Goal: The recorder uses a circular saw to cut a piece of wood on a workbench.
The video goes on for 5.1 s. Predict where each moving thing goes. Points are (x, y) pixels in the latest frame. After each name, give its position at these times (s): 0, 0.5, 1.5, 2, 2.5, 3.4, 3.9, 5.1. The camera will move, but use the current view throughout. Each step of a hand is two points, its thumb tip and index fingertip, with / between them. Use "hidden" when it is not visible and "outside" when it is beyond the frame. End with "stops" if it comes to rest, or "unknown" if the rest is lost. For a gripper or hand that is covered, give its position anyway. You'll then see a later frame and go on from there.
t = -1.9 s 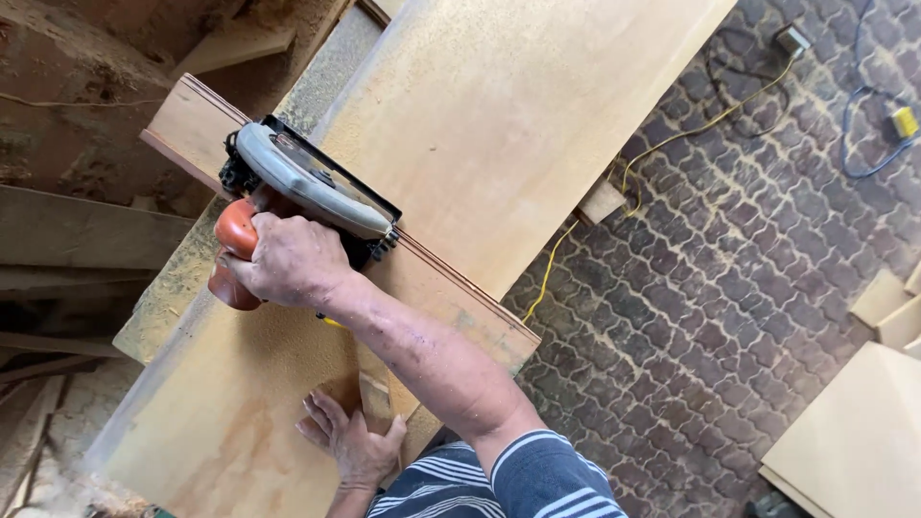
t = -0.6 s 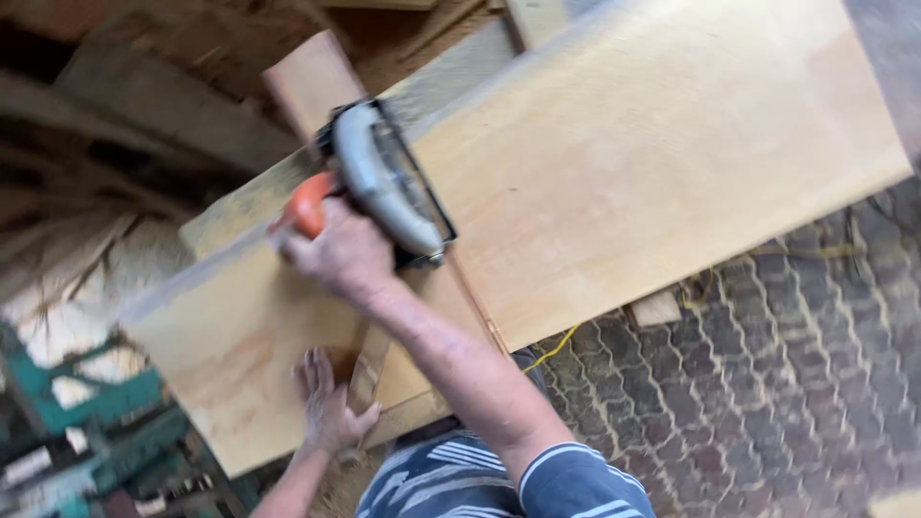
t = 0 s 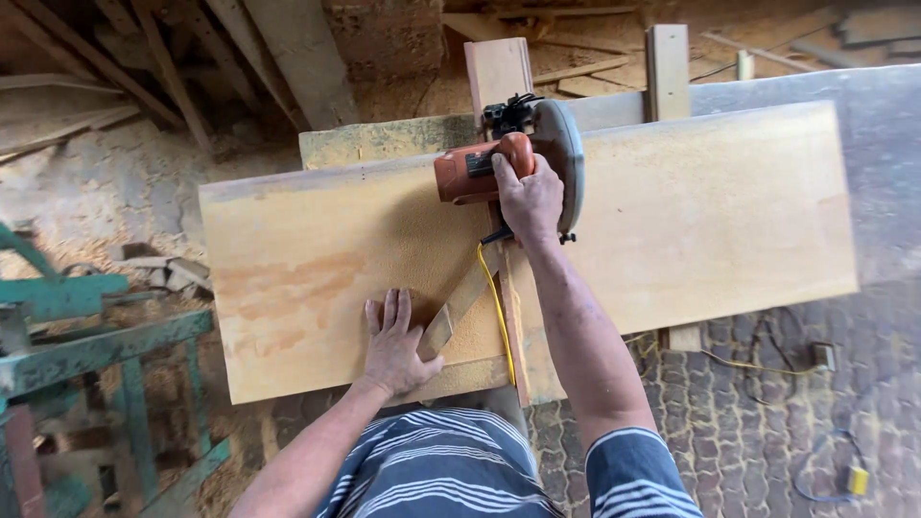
orange and grey circular saw: (518, 165) (504, 173) (475, 203) (475, 203) (475, 203) (480, 178) (490, 174) (499, 202)
wooden saw guide with triangular brace: (511, 259) (511, 259) (511, 259) (511, 259) (511, 259) (511, 259) (511, 259) (468, 233)
wooden support batten with holes: (668, 72) (668, 72) (623, 72) (597, 77) (588, 36) (620, 80) stops
left hand: (441, 362)/(420, 329) (436, 347)/(415, 313) (622, 137)/(592, 125) (608, 145)/(575, 141) (708, 127)/(665, 94) (384, 161)/(365, 166) (414, 141)/(397, 164) (432, 129)/(424, 131)
right hand: (495, 157)/(515, 165) (478, 167)/(499, 171) (622, 348)/(667, 342) (616, 359)/(652, 342) (617, 367)/(669, 341) (461, 178)/(479, 165) (470, 163)/(482, 173) (493, 191)/(505, 191)

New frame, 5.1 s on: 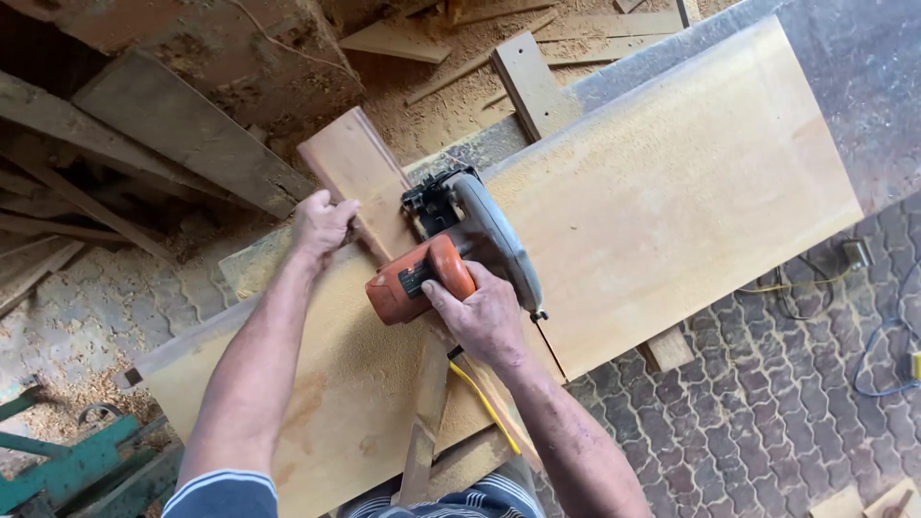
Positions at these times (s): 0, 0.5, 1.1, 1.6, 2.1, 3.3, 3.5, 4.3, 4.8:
orange and grey circular saw: (453, 252) (450, 242) (460, 242) (477, 247) (456, 241) (455, 250) (455, 250) (455, 250) (468, 243)
wooden saw guide with triangular brace: (424, 317) (396, 322) (427, 344) (445, 346) (374, 332) (315, 301) (305, 294) (317, 307) (317, 307)
yellow power cord: (486, 407) (486, 407) (486, 407) (486, 407) (486, 407) (538, 372) (505, 413) (510, 371) (510, 371)
left hand: (357, 205)/(350, 209) (286, 248)/(282, 242) (432, 467)/(407, 471) (438, 474)/(409, 463) (337, 478)/(315, 483) (284, 452)/(268, 442) (256, 436)/(227, 421) (402, 364)/(381, 345) (461, 263)/(440, 256)
right hand: (424, 287)/(442, 270) (410, 283)/(428, 258) (423, 264)/(445, 246) (453, 254)/(468, 258) (446, 265)/(461, 244) (585, 416)/(585, 405) (563, 426)/(568, 406) (677, 256)/(689, 238) (694, 183)/(732, 143)

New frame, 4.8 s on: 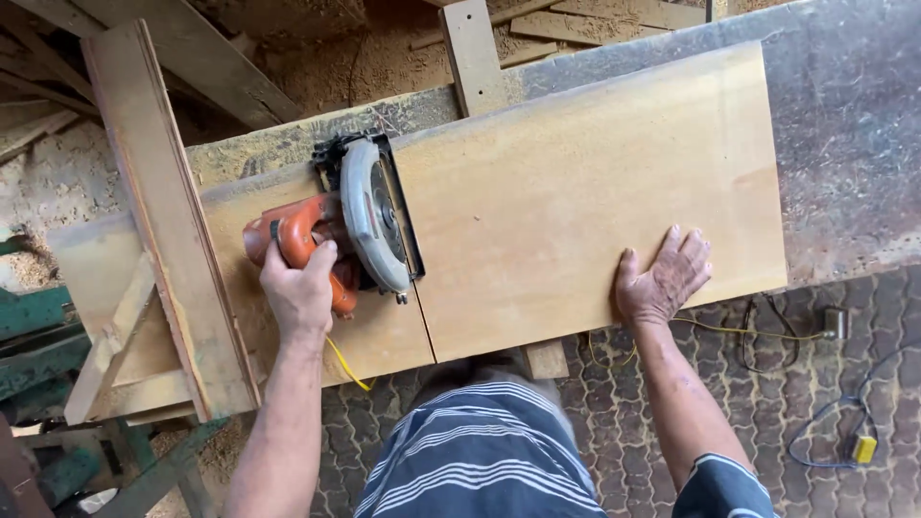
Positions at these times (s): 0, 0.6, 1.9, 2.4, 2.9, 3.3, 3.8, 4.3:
orange and grey circular saw: (343, 227) (344, 227) (371, 186) (366, 171) (360, 163) (343, 139) (306, 434) outside
pale wooden board section: (590, 201) (590, 201) (581, 200) (574, 197) (578, 197) (581, 198) (580, 182) (580, 182)
left hand: (327, 244)/(312, 230) (330, 234)/(315, 221) (365, 206)/(355, 193) (357, 189)/(341, 176) (351, 176)/(336, 169) (325, 150)/(309, 132) outside/(241, 495) outside
right hand: (627, 253)/(679, 228) (624, 202)/(653, 159) (609, 111)/(628, 92) (606, 109)/(626, 90) (606, 107)/(626, 84) (608, 103)/(626, 80) (608, 68)/(628, 44) (616, 181)/(632, 152)

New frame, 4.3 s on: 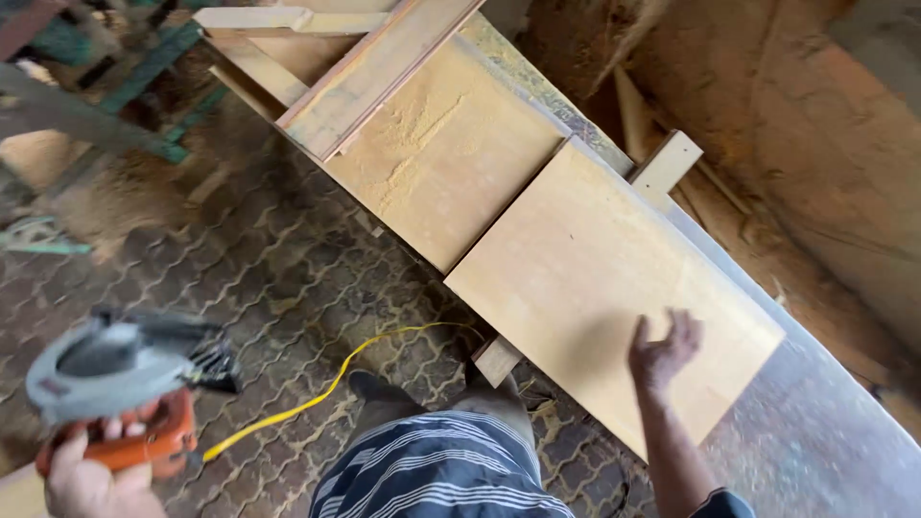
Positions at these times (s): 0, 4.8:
orange and grey circular saw: (127, 391) (137, 364)
wooden saw guide with triangular brace: (377, 65) (569, 203)
left hand: (85, 431)/(96, 435) (281, 352)/(282, 341)
right hand: (642, 320)/(672, 310) (518, 371)/(505, 365)

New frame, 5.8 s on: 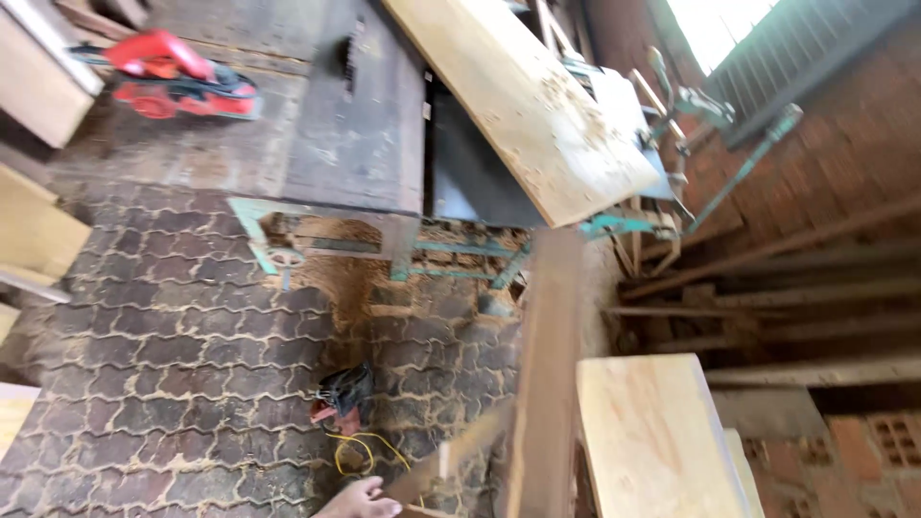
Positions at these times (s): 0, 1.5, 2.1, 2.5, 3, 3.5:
left hand: (394, 504)/(379, 484) (366, 353)/(364, 371) (425, 444)/(410, 430) (457, 492)/(452, 463) outside outside

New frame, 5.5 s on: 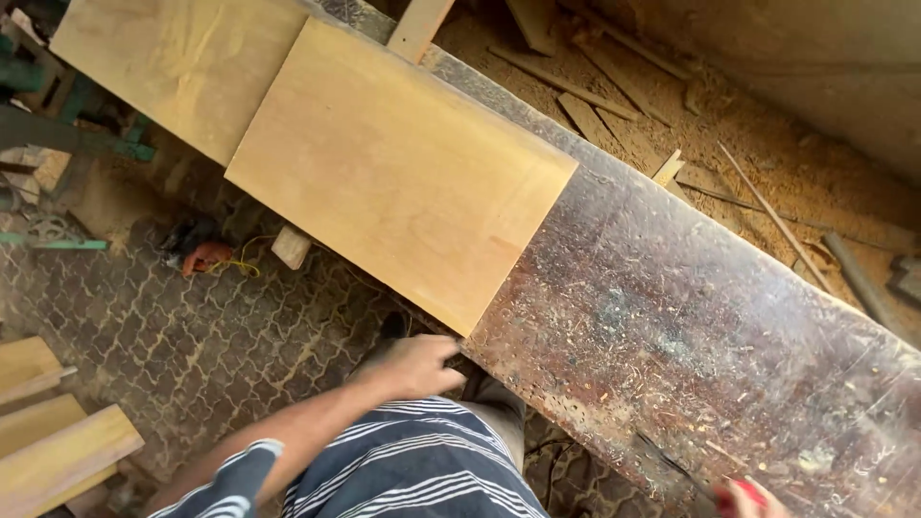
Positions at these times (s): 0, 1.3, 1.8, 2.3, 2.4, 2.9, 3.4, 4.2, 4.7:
pale wooden board section: (400, 170) (400, 170) (400, 170) (400, 170) (400, 170) (400, 170) (400, 170) (400, 170) (414, 141)
red tape measure: hidden hidden (222, 121) (235, 128) (235, 129) (335, 258) (377, 307) (516, 323) (627, 365)
black marker pen: (694, 485) (278, 115) (263, 110) (261, 102) (260, 100) hidden hidden (492, 321) (593, 317)
left hand: (457, 380)/(442, 365) (294, 144)/(295, 144) (282, 136)/(273, 136) (278, 127)/(277, 127) (277, 128)/(275, 126) (377, 264)/(377, 265) (421, 299)/(417, 305) (487, 288)/(481, 290) (277, 131)/(287, 136)

